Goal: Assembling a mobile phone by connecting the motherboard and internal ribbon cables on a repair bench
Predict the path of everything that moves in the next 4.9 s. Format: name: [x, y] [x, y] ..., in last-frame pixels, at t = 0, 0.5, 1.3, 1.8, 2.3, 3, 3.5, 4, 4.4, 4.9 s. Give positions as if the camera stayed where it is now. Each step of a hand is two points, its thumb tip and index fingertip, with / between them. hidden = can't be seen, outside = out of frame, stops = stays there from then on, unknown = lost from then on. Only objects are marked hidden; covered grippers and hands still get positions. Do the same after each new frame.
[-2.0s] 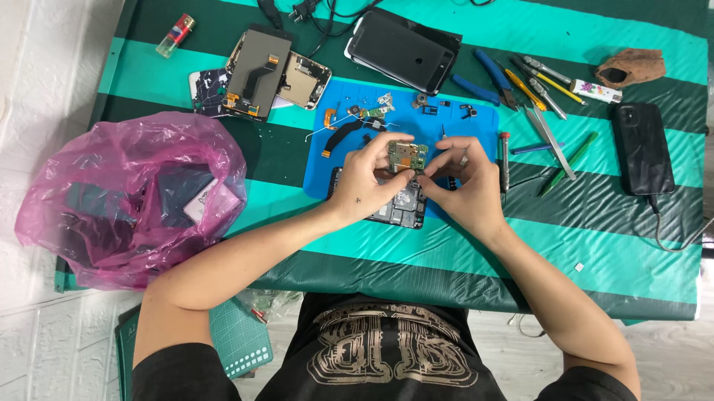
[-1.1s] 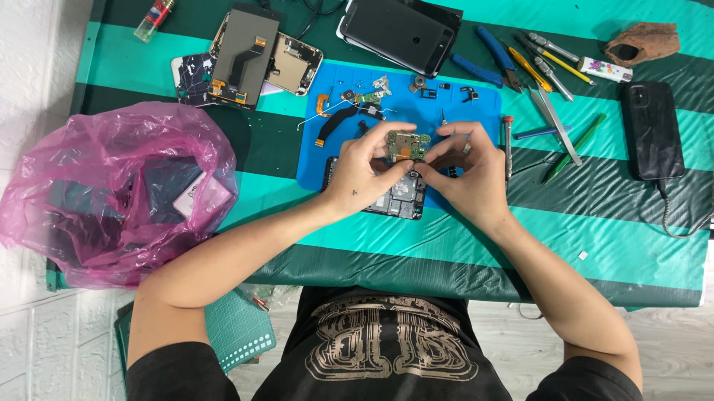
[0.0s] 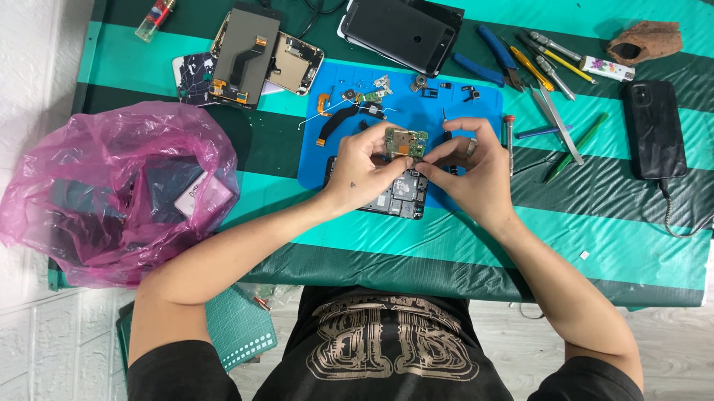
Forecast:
green phone motherboard: [406, 144] [406, 139] [399, 138] [400, 141] [394, 135] [394, 131] [393, 132] [394, 127] [404, 138] [403, 138]
tiny black front camera module: [445, 85] [445, 85] [445, 85] [445, 85] [445, 85] hidden hidden [441, 134] [418, 157] [410, 161]
left hand: [408, 160]/[414, 136] [411, 159]/[412, 124] [406, 154]/[404, 129] [408, 157]/[405, 131] [405, 153]/[400, 125] [403, 155]/[399, 126] [404, 152]/[399, 121] [398, 152]/[383, 105] [412, 164]/[416, 155] [407, 158]/[412, 153]
right hand: [420, 170]/[444, 128] [424, 163]/[446, 125] [488, 259]/[499, 249] unknown

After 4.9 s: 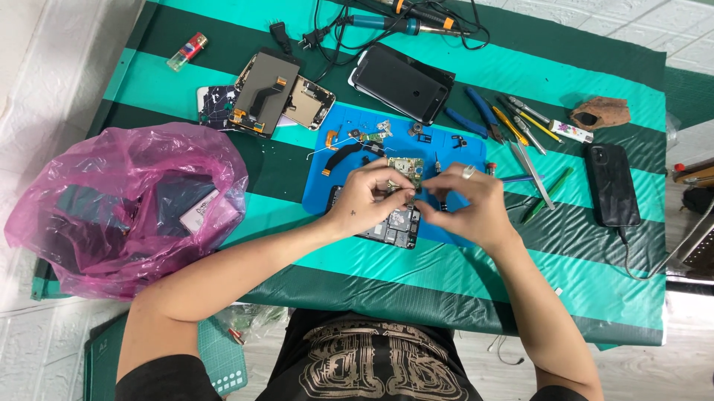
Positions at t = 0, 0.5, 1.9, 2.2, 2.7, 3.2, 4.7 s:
left hand: [408, 191]/[413, 187] [411, 193]/[415, 192] [403, 187]/[416, 171] [405, 186]/[415, 170] [408, 187]/[419, 175] [408, 189]/[417, 177] [402, 186]/[399, 185]

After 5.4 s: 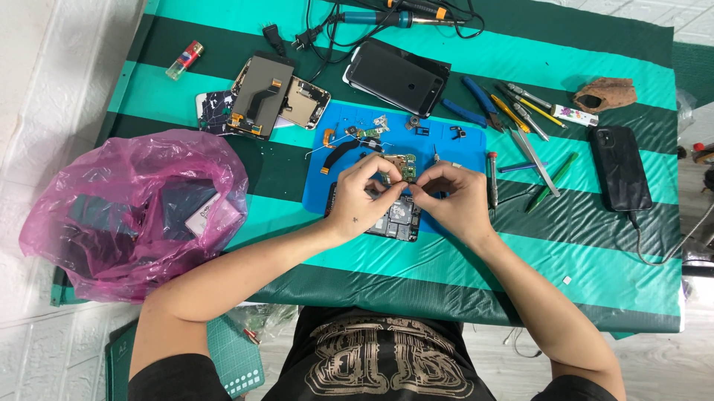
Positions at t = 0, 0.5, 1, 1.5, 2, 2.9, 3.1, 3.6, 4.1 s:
left hand: [404, 182]/[399, 181] [401, 182]/[400, 181] [401, 182]/[400, 179] [400, 180]/[397, 178] [401, 179]/[394, 167] [401, 182]/[396, 166] [402, 182]/[396, 167] [402, 182]/[397, 171] [403, 185]/[398, 177]
right hand: [409, 187]/[417, 185] [408, 189]/[415, 186] [407, 188]/[415, 185] [407, 188]/[414, 185] [405, 187]/[419, 176] [412, 185]/[413, 176] [412, 184]/[413, 173] [412, 184]/[418, 169] [412, 187]/[414, 180]

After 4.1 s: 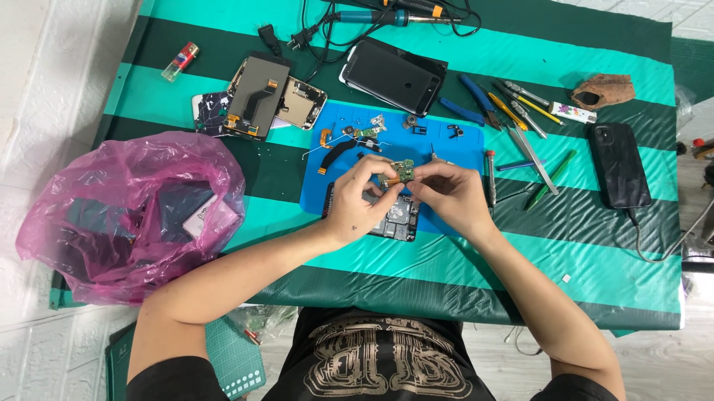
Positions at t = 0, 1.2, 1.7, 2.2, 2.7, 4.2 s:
green phone motherboard: [396, 174] [392, 166] [390, 165] [401, 172] [414, 162] [397, 151]
left hand: [399, 184]/[394, 176] [395, 180]/[388, 161] [393, 177]/[382, 144] [399, 176]/[389, 152] [403, 183]/[381, 137] [397, 170]/[405, 139]
right hand: [409, 186]/[410, 179] [406, 189]/[409, 164] [413, 185]/[420, 151] [429, 178]/[437, 143] [430, 176]/[441, 140] [476, 137]/[486, 120]

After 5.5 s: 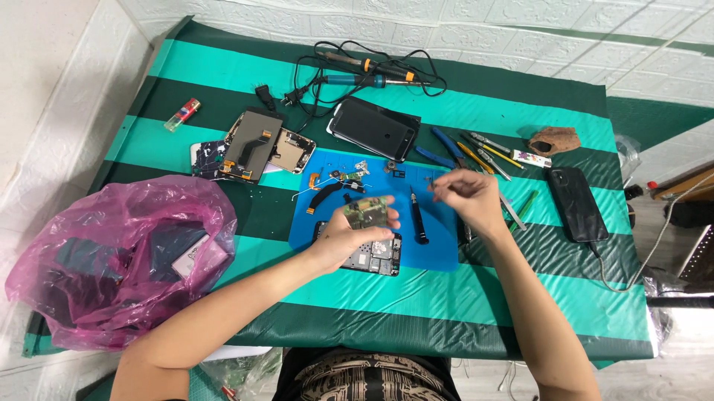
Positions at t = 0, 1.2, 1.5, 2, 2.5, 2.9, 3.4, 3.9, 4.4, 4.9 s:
small black phone component with flex connector: [432, 186] [395, 239] [395, 239] [395, 235] [410, 223] [390, 217] stops
left hand: [391, 238]/[393, 201] [391, 235]/[388, 200] [391, 237]/[392, 202] [389, 235]/[394, 204] [382, 224]/[377, 214] [382, 219]/[374, 209] [379, 219]/[375, 210] [383, 219]/[376, 211] [383, 222]/[375, 215] [382, 220]/[374, 217]
right hand: [431, 191]/[432, 181] [393, 244]/[390, 233] [394, 243]/[391, 236] [397, 239]/[396, 235] [407, 232]/[411, 225] [392, 221]/[394, 216] [390, 216]/[393, 210] [389, 217]/[396, 211] [387, 219]/[393, 212] [390, 223]/[390, 211]

